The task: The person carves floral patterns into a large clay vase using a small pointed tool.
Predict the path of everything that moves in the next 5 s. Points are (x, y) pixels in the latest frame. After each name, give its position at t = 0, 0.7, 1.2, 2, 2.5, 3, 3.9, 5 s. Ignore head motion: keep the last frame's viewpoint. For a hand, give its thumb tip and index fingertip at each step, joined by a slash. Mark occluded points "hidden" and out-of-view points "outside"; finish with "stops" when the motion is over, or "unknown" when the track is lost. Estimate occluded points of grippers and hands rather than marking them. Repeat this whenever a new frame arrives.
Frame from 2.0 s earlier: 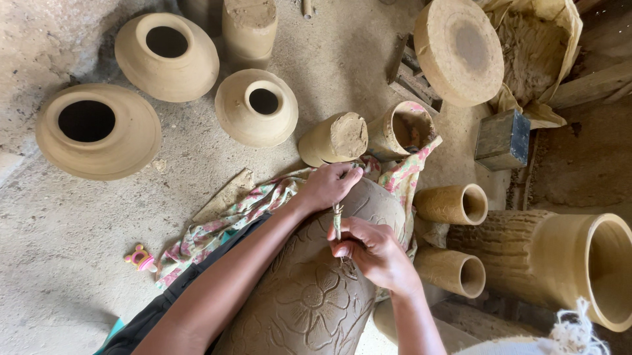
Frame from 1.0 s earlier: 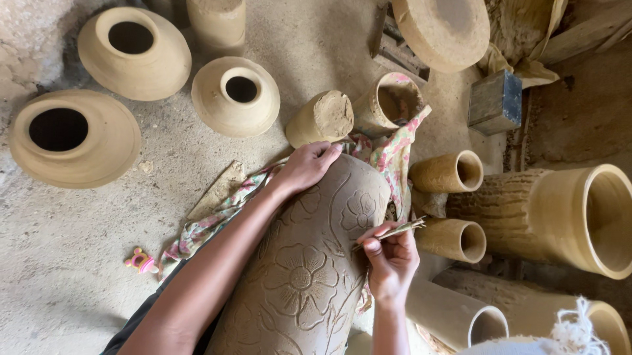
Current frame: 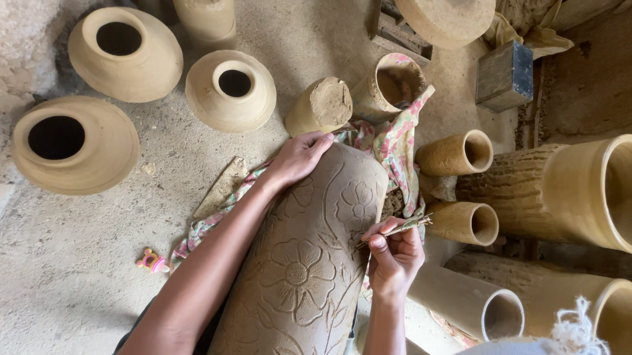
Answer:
clay vase with carved flowers: (298, 263) (296, 257) (304, 260) (308, 299) (337, 301) (334, 295) (328, 293) (328, 300)
small pointed carving tool: (400, 229) (477, 265) (432, 202) (422, 341) (497, 347) (441, 300) (434, 301) (450, 307)
left hand: (331, 137)/(330, 151) (339, 341)/(358, 302) (275, 185)/(278, 174) (354, 231)/(353, 217) (365, 343)/(365, 247) (370, 351)/(370, 244) stops
right hand: (373, 234)/(386, 230) (463, 261)/(468, 263) (423, 184)/(401, 184) (436, 319)/(427, 308) (487, 346)/(484, 324) (410, 305)/(430, 289) (399, 307)/(428, 295) (414, 307)/(445, 301)

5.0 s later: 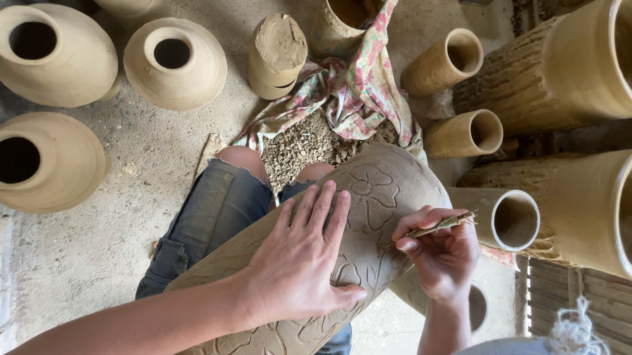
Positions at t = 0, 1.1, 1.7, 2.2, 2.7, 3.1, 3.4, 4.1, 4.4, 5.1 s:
clay vase with carved flowers: (311, 256) (313, 245) (321, 231) (326, 229) (327, 229) (326, 229) (318, 229) stops
small pointed carving tool: (434, 227) (479, 243) (446, 239) (466, 246) (463, 248) (472, 238) (463, 211) (461, 187) (477, 186) (463, 190)
left hand: (362, 295)/(338, 192) (341, 307)/(358, 308) (356, 319)/(371, 302) (365, 313)/(386, 286) (367, 309)/(391, 282) (366, 308)/(391, 285) (364, 325)/(388, 292) (366, 315)/(387, 289) stops
right hand: (400, 238)/(427, 222) (453, 239)/(477, 237) (415, 228)/(449, 230) (437, 225)/(470, 245) (434, 233)/(461, 245) (443, 227)/(477, 238) (422, 219)/(451, 211) (426, 192)/(451, 185) (439, 182)/(467, 184) (430, 199)/(453, 189)

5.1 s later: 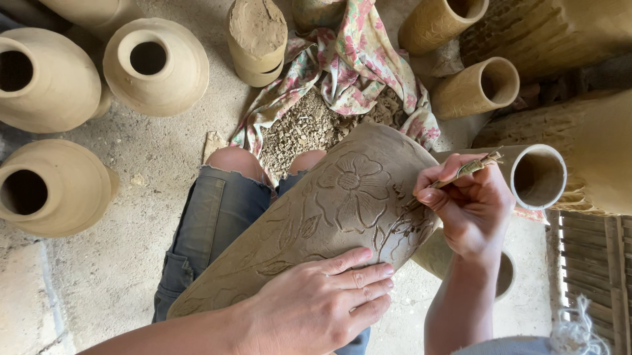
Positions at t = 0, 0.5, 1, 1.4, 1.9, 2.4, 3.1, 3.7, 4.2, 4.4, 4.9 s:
clay vase with carved flowers: (308, 234) (308, 231) (311, 234) (313, 231) (326, 223) (328, 223) (328, 219) (303, 253) (307, 258) (294, 262) (295, 251)
small pointed carving tool: (459, 175) (486, 170) (484, 189) (479, 197) (489, 214) (483, 220) (492, 209) (497, 202) (536, 291) (488, 259) hidden
left hand: (361, 323)/(382, 293) (357, 321)/(380, 291) (353, 322)/(380, 293) (355, 320)/(381, 292) (368, 320)/(389, 282) (374, 331)/(386, 285) (361, 308)/(388, 278) (385, 272)/(408, 242) (309, 313)/(346, 286) outside (433, 182)/(450, 123)
right hand: (425, 188)/(447, 175) (438, 168)/(468, 169) (448, 191)/(482, 183) (448, 192)/(482, 192) (469, 195)/(492, 207) (459, 207)/(487, 217) (471, 193)/(497, 206) (501, 193)/(496, 201) (539, 281)/(515, 268) (477, 254)/(460, 248) (316, 308)/(314, 304)

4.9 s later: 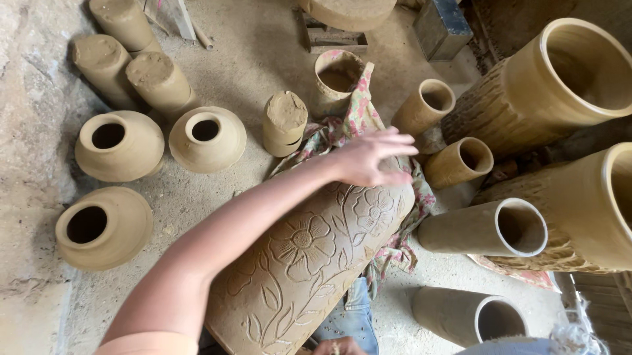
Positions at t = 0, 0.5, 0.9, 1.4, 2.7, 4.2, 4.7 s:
clay vase with carved flowers: (306, 256) (287, 240) (308, 240) (293, 251) (285, 242) (279, 241) (278, 241)
small pointed carving tool: hidden hidden hidden hidden (431, 317) (418, 332) (424, 320)
left hand: (410, 185)/(418, 149) (328, 129)/(319, 136) (270, 126)/(264, 148) (242, 127)/(237, 158) (209, 164)/(199, 190) (202, 162)/(193, 195) (204, 158)/(195, 189)
right hand: (319, 329)/(317, 327) (307, 309)/(307, 299) (385, 278)/(387, 264) (470, 262)/(455, 254) (402, 307)/(415, 304) (385, 315)/(405, 322) (387, 301)/(406, 307)

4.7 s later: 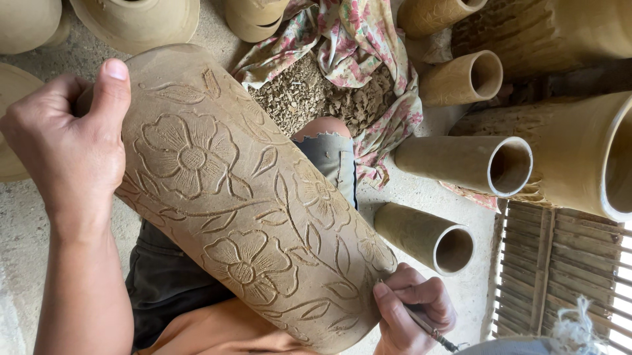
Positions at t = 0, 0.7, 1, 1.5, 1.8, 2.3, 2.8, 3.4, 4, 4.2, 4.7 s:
small pointed carving tool: (423, 322) (419, 325) (418, 327) (419, 331) (419, 333) (423, 320) (422, 333) (425, 336) (424, 337) (426, 337) (447, 321)
left hand: (117, 61)/(108, 117) (119, 68)/(114, 121) (119, 68)/(111, 121) (121, 64)/(112, 125) (121, 66)/(114, 120) (115, 71)/(110, 127) (115, 76)/(113, 133) (117, 72)/(110, 133) (118, 77)/(111, 134) (116, 73)/(111, 134) (114, 63)/(109, 130)
right hand: (380, 289)/(403, 303) (378, 292)/(404, 310) (377, 294)/(402, 313) (378, 301)/(406, 319) (378, 302)/(403, 319) (386, 288)/(410, 306) (379, 300)/(397, 316) (391, 302)/(412, 326) (390, 307)/(410, 334) (394, 310)/(412, 333) (403, 287)/(427, 303)

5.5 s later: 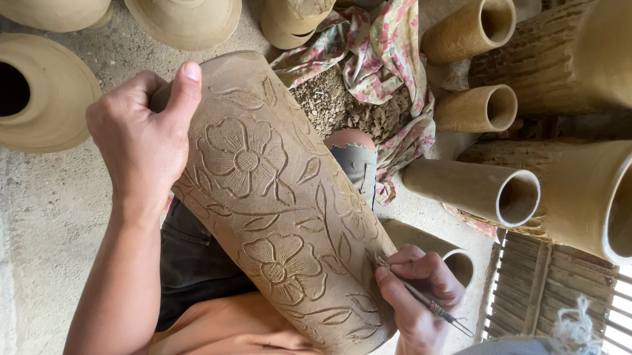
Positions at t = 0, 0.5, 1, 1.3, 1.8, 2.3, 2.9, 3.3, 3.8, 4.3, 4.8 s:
small pointed carving tool: (425, 298) (423, 316) (432, 302) (428, 298) (432, 306) (433, 312) (431, 315) (443, 311) (436, 307) (439, 308) (440, 312)
right hand: (382, 276)/(399, 280) (381, 292)/(403, 302) (383, 274)/(405, 284) (382, 270)/(399, 282) (383, 276)/(404, 289) (381, 281)/(404, 296) (377, 284)/(400, 299) (393, 281)/(413, 296) (388, 270)/(404, 288) (390, 274)/(408, 293) (389, 277)/(408, 297)

